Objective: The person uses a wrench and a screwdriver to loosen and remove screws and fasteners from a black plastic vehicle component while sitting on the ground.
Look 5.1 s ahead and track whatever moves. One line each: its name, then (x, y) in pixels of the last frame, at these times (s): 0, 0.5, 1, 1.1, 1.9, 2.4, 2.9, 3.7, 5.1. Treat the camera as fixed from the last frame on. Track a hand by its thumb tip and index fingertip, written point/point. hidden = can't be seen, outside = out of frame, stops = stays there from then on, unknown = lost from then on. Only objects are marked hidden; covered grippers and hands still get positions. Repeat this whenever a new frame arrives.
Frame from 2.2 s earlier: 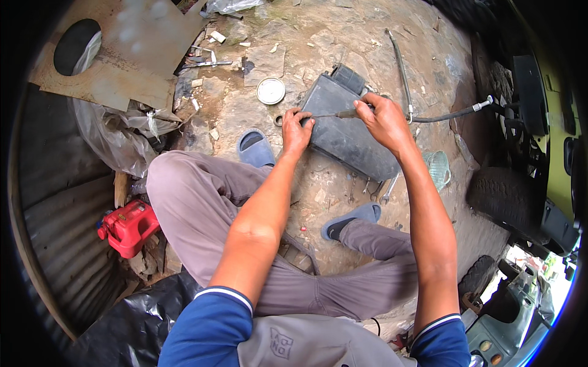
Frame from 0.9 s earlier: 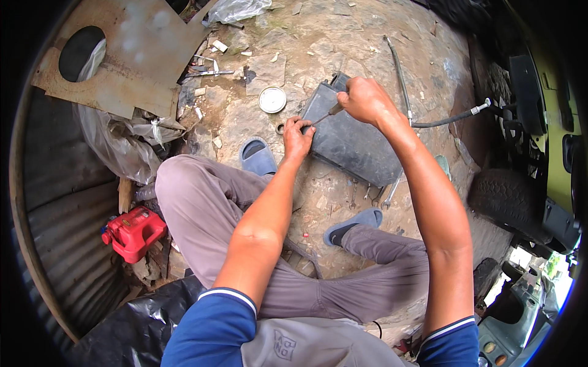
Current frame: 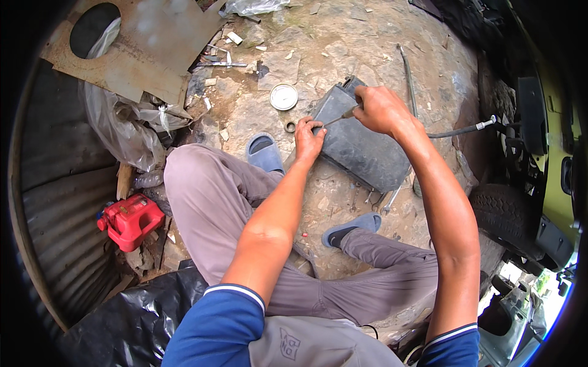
dark-handled screwdriver: (345, 116) (345, 115) (324, 129) (321, 131) (313, 132) (329, 129) (323, 137) (311, 137) (338, 131)
right hand: (358, 109)/(363, 104) (354, 107)/(365, 105) (333, 129)/(340, 124) (329, 132)/(335, 127) (325, 122)/(330, 120) (335, 124)/(344, 124) (334, 146)/(340, 147) (324, 147)/(330, 149) (342, 131)/(352, 134)

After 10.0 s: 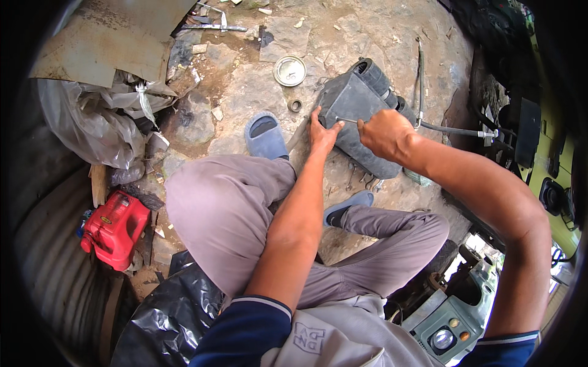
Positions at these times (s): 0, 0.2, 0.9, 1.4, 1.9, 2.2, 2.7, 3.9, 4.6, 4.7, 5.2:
dark-handled screwdriver: (356, 122) (369, 128) (369, 126) (359, 124) (368, 125) (360, 122) (361, 124) (418, 193) (416, 191) (417, 191) (416, 184)
left hand: (343, 124)/(316, 108) (345, 124)/(318, 107) (333, 115)/(313, 104) (334, 121)/(315, 105) (334, 120)/(315, 104) (335, 120)/(315, 104) (335, 121)/(316, 106) (383, 171)/(385, 167) stops
right hand: (377, 137)/(372, 133) (375, 134)/(375, 136) (375, 128)/(374, 134) (369, 130)/(369, 136) (375, 128)/(378, 133) (373, 127)/(376, 135) (375, 134)/(376, 136) (423, 202)/(423, 200) (422, 199)/(421, 198) (422, 199)/(421, 198) (422, 194)/(420, 189)

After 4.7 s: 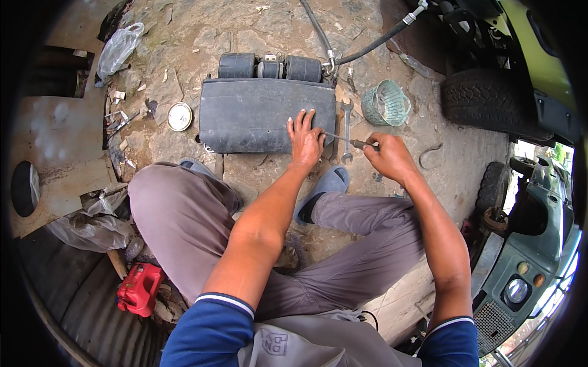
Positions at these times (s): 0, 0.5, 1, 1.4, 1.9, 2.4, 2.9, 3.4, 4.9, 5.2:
dark-handled screwdriver: (356, 143) (343, 136) (349, 134) (350, 137) (347, 138) (342, 136) (338, 134) (337, 133) (347, 133) (348, 133)
right hand: (368, 149)/(372, 147) (358, 143)/(355, 138) (363, 132)/(367, 132) (363, 135)/(369, 137) (359, 139)/(364, 138) (354, 140)/(356, 139) (343, 121)/(354, 115) (341, 130)/(356, 127) (353, 134)/(362, 126) (355, 134)/(364, 125)

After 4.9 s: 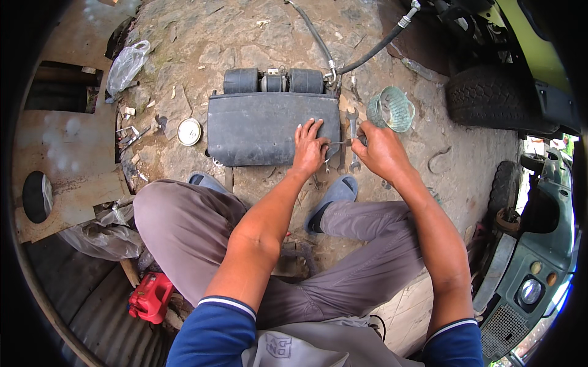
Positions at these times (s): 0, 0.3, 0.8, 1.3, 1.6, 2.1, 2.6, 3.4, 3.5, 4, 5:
dark-handled screwdriver: (349, 142) (351, 142) (349, 141) (350, 140) (345, 143) (348, 140) (345, 142) (345, 143) (355, 146) (386, 133) (387, 130)
right hand: (355, 143)/(364, 135) (357, 142)/(366, 133) (356, 144)/(361, 135) (352, 137)/(361, 124) (349, 140)/(360, 126) (351, 139)/(362, 129) (356, 139)/(365, 129) (352, 145)/(356, 134) (361, 147)/(367, 138) (406, 131)/(408, 122) (409, 125)/(407, 114)

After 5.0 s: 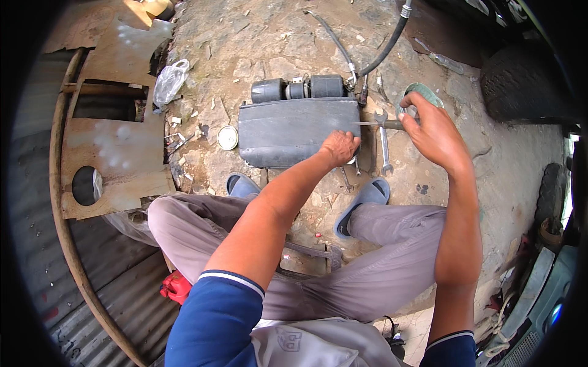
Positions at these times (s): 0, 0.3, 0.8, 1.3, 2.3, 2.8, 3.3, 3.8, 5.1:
dark-handled screwdriver: (387, 124) (387, 123) (388, 123) (388, 124) (389, 127) (386, 126) (389, 127) (389, 127) (356, 127)
left hand: (351, 146)/(350, 142) (350, 148)/(347, 143) (349, 145)/(346, 142) (351, 147)/(347, 141) (352, 143)/(346, 141) (349, 144)/(346, 139) (350, 144)/(344, 141) (349, 143)/(346, 142) (241, 137)/(243, 136)
right hand: (408, 116)/(409, 106) (409, 116)/(409, 105) (408, 116)/(411, 106) (408, 115)/(412, 108) (405, 117)/(409, 108) (405, 118)/(408, 107) (406, 117)/(408, 107) (405, 116)/(408, 106) (370, 122)/(378, 119)

